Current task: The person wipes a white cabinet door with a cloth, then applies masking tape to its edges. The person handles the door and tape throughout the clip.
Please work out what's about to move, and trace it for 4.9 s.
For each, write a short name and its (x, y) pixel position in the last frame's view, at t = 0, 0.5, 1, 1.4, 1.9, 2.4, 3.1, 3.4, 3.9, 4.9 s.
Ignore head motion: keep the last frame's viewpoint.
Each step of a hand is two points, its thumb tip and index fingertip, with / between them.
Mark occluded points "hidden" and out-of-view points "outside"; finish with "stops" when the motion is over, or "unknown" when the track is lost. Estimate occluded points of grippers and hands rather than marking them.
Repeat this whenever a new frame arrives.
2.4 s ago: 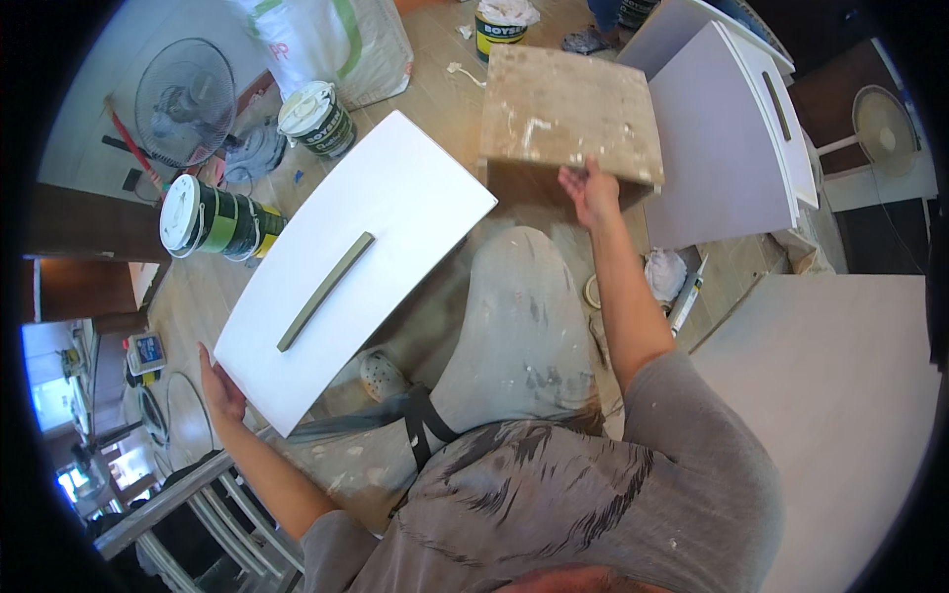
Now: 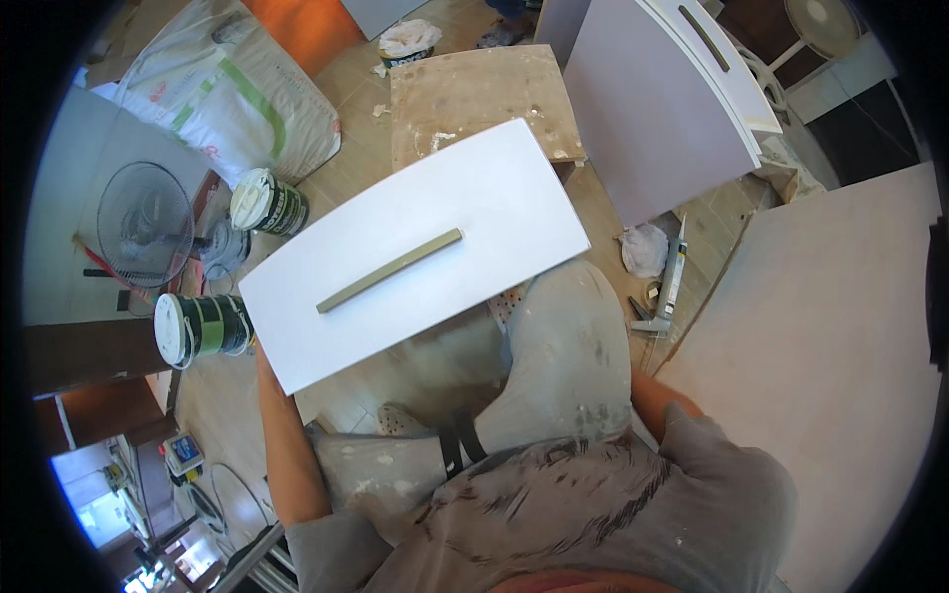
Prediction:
caulking gun: (670, 282) (670, 282) (670, 282) (680, 288) (687, 288) (691, 287) (691, 287) (691, 287) (691, 287) hidden
masking tape roll: (654, 292) (654, 292) (654, 292) (654, 292) (654, 292) (652, 294) (654, 282) (666, 247) (608, 290) (218, 324)
small black blade: hidden hidden hidden hidden (644, 291) hidden hidden hidden hidden (299, 260)
right hand: (583, 344)/(581, 343) (586, 394)/(587, 398) (561, 389)/(561, 393) (646, 308)/(679, 301) (658, 307)/(671, 302) (646, 293)/(654, 293) (641, 284)/(644, 283) (651, 249)/(650, 240) (609, 292)/(583, 268) (291, 278)/(288, 282)

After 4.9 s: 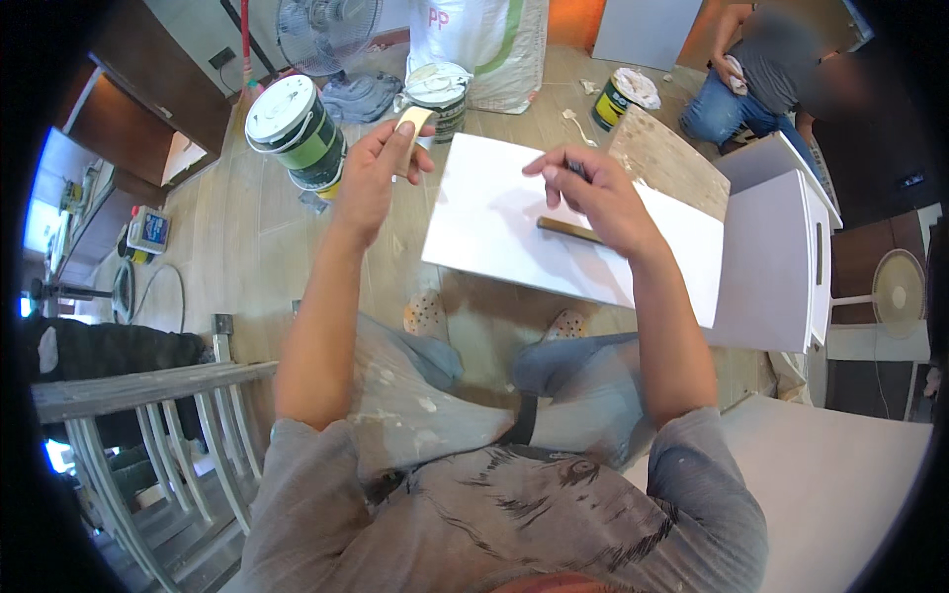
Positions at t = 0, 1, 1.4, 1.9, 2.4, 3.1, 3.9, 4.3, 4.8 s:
masking tape roll: (411, 138) (525, 165) (513, 155) (541, 166) (518, 182) (369, 169) (416, 203) stops
small black blade: (577, 170) (577, 209) (620, 188) (612, 187) (607, 183) (497, 136) hidden hidden (494, 109)
left hand: (414, 132)/(429, 132) (506, 207)/(513, 164) (523, 207)/(522, 191) (525, 225)/(524, 199) (531, 218)/(515, 209) (399, 182)/(373, 186) (440, 207)/(436, 195) (443, 213)/(437, 201) (448, 215)/(441, 198)
right hand: (550, 174)/(534, 173) (528, 228)/(535, 210) (566, 203)/(566, 173) (566, 200)/(557, 169) (565, 193)/(552, 169) (453, 153)/(447, 141) (469, 133)/(486, 138) (479, 120)/(493, 129) (471, 127)/(488, 134)

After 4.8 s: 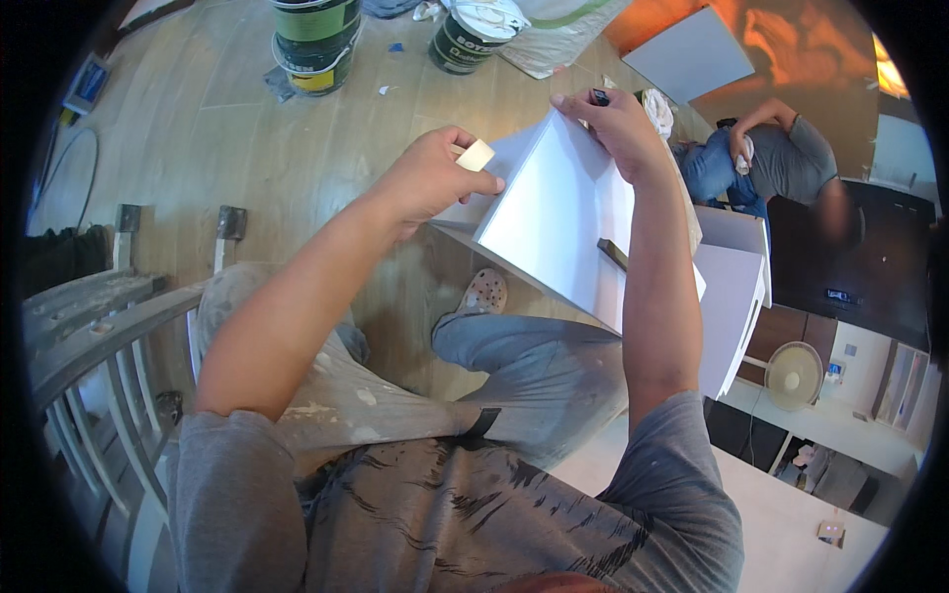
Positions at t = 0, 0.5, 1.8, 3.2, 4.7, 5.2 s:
masking tape roll: (473, 159) (455, 115) (484, 119) (447, 119) (435, 137) (437, 138)
small black blade: (599, 98) (601, 100) (555, 168) (587, 128) (565, 103) (562, 102)
left hand: (504, 185)/(488, 154) (489, 139)/(473, 107) (487, 115)/(500, 100) (443, 110)/(457, 95) (447, 132)/(449, 119) (449, 137)/(451, 123)
right hand: (562, 98)/(571, 115) (568, 98)/(560, 103) (503, 150)/(508, 124) (575, 127)/(571, 107) (577, 108)/(573, 103) (576, 109)/(572, 103)

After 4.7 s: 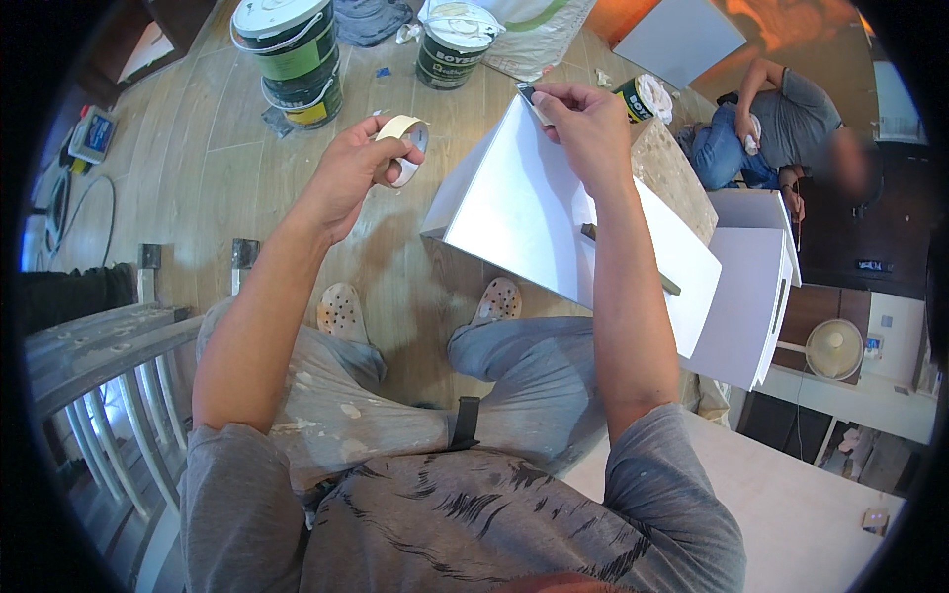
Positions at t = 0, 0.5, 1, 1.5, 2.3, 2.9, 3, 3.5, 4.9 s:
masking tape roll: (400, 150) (402, 150) (404, 151) (403, 151) (402, 150) (398, 123) (417, 125) (444, 188) (440, 318)
small black blade: (528, 95) (525, 94) (524, 92) (523, 90) (544, 82) (598, 136) (604, 151) (565, 155) (576, 96)
right hand: (540, 97)/(538, 93) (539, 98)/(536, 94) (537, 95)/(537, 92) (535, 93)/(536, 90) (554, 85)/(552, 77) (542, 140)/(543, 123) (536, 153)/(532, 133) (488, 166)/(483, 151) (536, 105)/(543, 106)

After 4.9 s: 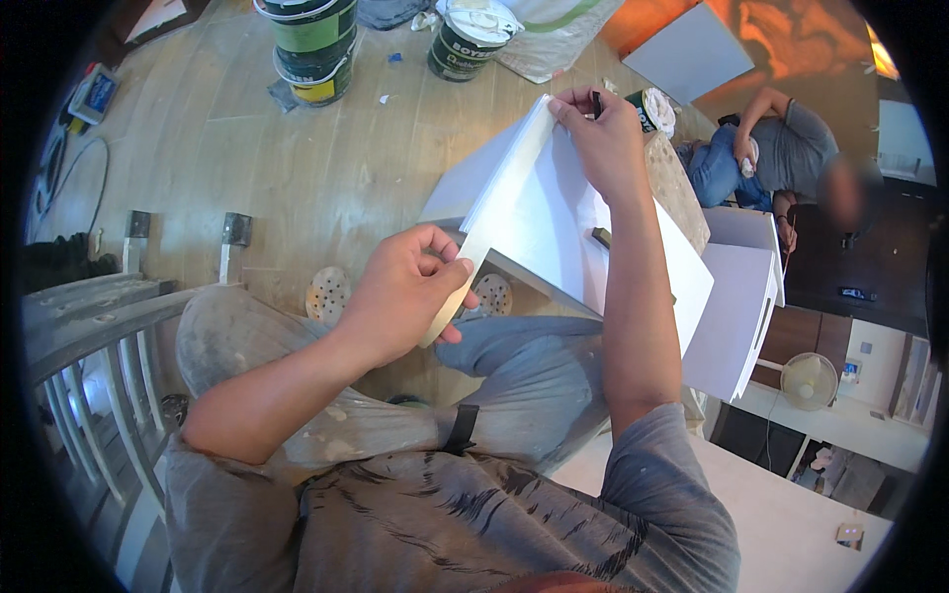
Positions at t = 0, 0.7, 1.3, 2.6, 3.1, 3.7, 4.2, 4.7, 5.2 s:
small black blade: (596, 104) (593, 100) (597, 100) (596, 97) (595, 96) (589, 97) (607, 95) (592, 98) (576, 102)
right hand: (557, 107)/(562, 109) (555, 105)/(560, 109) (556, 103)/(561, 108) (556, 102)/(562, 104) (554, 100)/(560, 103) (553, 102)/(559, 103) (565, 93)/(570, 104) (538, 94)/(555, 108) (539, 99)/(559, 92)

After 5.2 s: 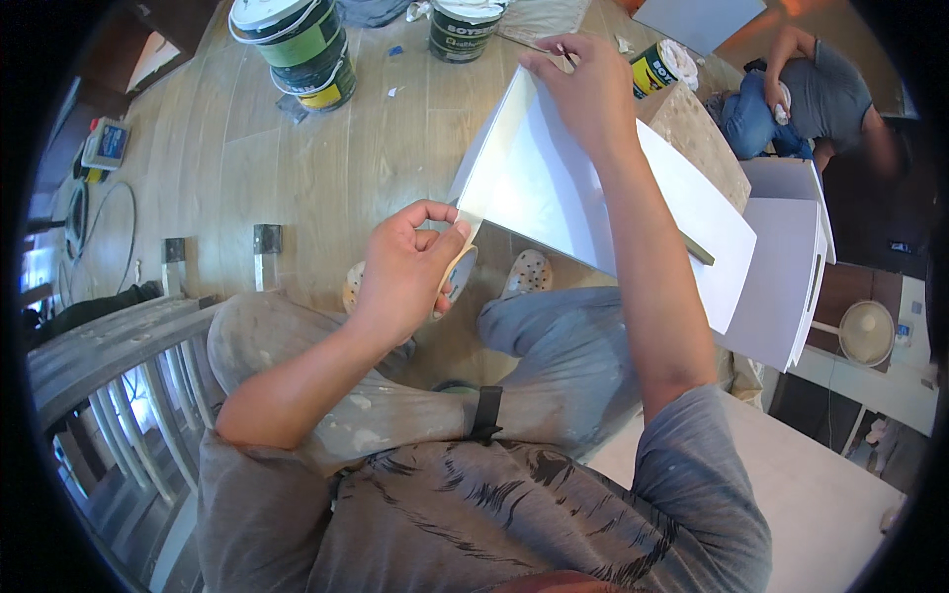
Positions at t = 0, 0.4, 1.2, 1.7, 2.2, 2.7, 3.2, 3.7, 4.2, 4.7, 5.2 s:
small black blade: (566, 56) hidden hidden hidden hidden (478, 194) (472, 200) (468, 202) (465, 201) stops
right hand: (525, 60)/(547, 50) (501, 148)/(534, 114) (537, 85)/(570, 76) (517, 86)/(541, 78) (516, 179)/(538, 145) (506, 201)/(495, 183) (503, 204)/(492, 190) (496, 204)/(487, 190) (495, 204)/(480, 195) (486, 214)/(475, 208) (489, 209)/(473, 198)

